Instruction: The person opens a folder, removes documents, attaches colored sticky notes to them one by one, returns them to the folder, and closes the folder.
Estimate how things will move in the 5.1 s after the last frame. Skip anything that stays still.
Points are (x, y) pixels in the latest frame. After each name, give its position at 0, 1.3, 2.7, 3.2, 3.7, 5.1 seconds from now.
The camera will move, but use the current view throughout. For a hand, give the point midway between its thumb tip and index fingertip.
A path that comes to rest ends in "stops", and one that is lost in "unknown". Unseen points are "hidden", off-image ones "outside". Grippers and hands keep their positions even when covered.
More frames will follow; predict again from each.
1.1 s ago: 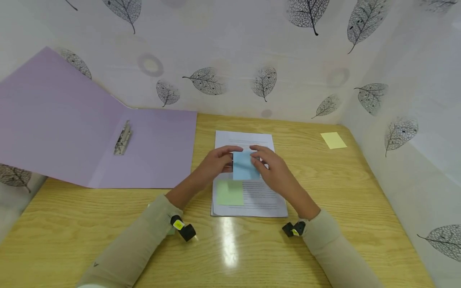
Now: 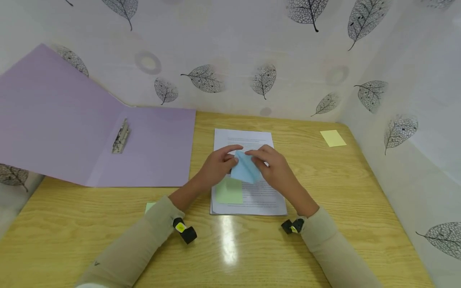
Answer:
blue sticky note pad: (242, 171) (150, 182) (112, 213) stops
single blue sticky note: (249, 166) (262, 145) (254, 149) (253, 151) (247, 154) (255, 167)
left hand: (240, 152) (142, 166) (200, 159) (246, 143) (241, 142) (247, 156)
right hand: (249, 158) (272, 143) (264, 147) (254, 155) (248, 161) (263, 157)

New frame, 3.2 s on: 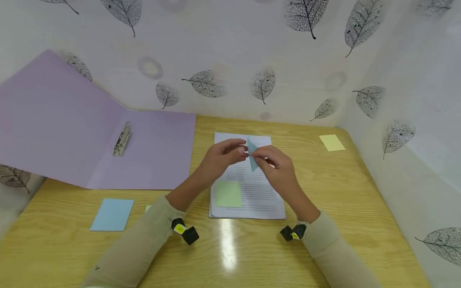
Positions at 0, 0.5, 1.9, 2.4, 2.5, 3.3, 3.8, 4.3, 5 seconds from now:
single blue sticky note: (252, 154) (246, 157) (254, 170) stops
left hand: (245, 146) (241, 146) (246, 160) (246, 161) (246, 161) (245, 157) (232, 155) (217, 172) (218, 173)
right hand: (253, 158) (247, 164) (263, 161) (262, 162) (262, 162) (263, 161) (270, 161) (271, 162) (311, 139)

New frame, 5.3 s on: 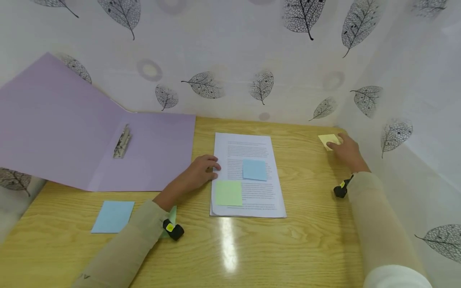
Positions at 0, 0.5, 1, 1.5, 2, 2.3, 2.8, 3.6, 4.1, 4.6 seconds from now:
printed white sheet of paper: (247, 174) (247, 174) (247, 174) (247, 174) (247, 174) (247, 174) (245, 171) (233, 151) (180, 132) (168, 142)
left hand: (218, 173) (218, 173) (219, 173) (219, 173) (239, 187) (251, 213) (250, 200) (216, 151) (143, 142) (127, 150)
right hand: (333, 137) (333, 142) (333, 144) (295, 154) (274, 168) unknown

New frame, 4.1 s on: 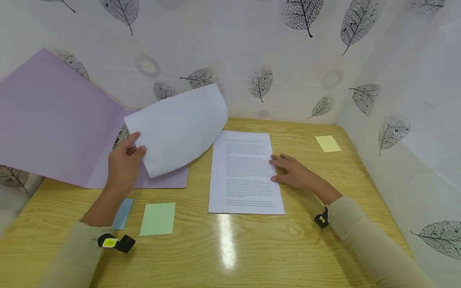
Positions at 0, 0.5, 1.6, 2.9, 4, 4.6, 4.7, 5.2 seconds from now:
printed white sheet of paper: (179, 130) (166, 139) stops
yellow sticky note pad: (328, 143) (328, 143) (328, 143) (316, 141) (230, 156) stops
left hand: (141, 139) (126, 147) (218, 190) (220, 188) (230, 148) (228, 144) stops
right hand: (271, 169) (271, 169) (309, 137) (324, 134) (239, 155) (235, 158) stops

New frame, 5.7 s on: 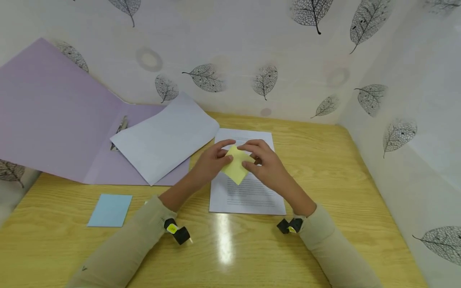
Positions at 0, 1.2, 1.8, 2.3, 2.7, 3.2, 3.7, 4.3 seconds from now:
yellow sticky note pad: (236, 165) (236, 157) (239, 163) (239, 166) (239, 166) (234, 160) (231, 152) (181, 153)
single yellow sticky note: hidden hidden hidden (244, 162) (248, 161) (250, 153) (256, 147) (262, 139)
left hand: (234, 148) (231, 142) (237, 151) (236, 150) (234, 149) (230, 144) (224, 138) (169, 139)
right hand: (240, 156) (242, 158) (238, 158) (242, 155) (247, 152) (254, 147) (263, 141) (273, 136)

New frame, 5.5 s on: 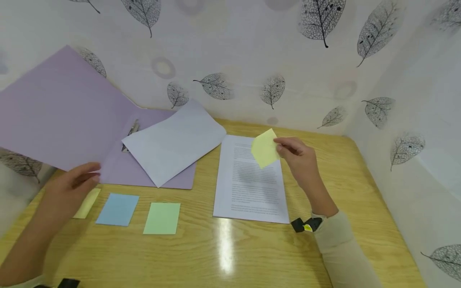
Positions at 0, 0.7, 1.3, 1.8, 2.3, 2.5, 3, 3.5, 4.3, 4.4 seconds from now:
single yellow sticky note: (265, 148) (259, 152) (253, 159) (255, 162) (252, 176) (251, 185) stops
left hand: (100, 172) (243, 152) (252, 144) (250, 147) (248, 161) (246, 170) (242, 173) stops
right hand: (275, 145) (269, 148) (253, 156) (267, 151) (265, 164) (263, 172) (259, 174) (261, 176) (270, 171) (273, 169)

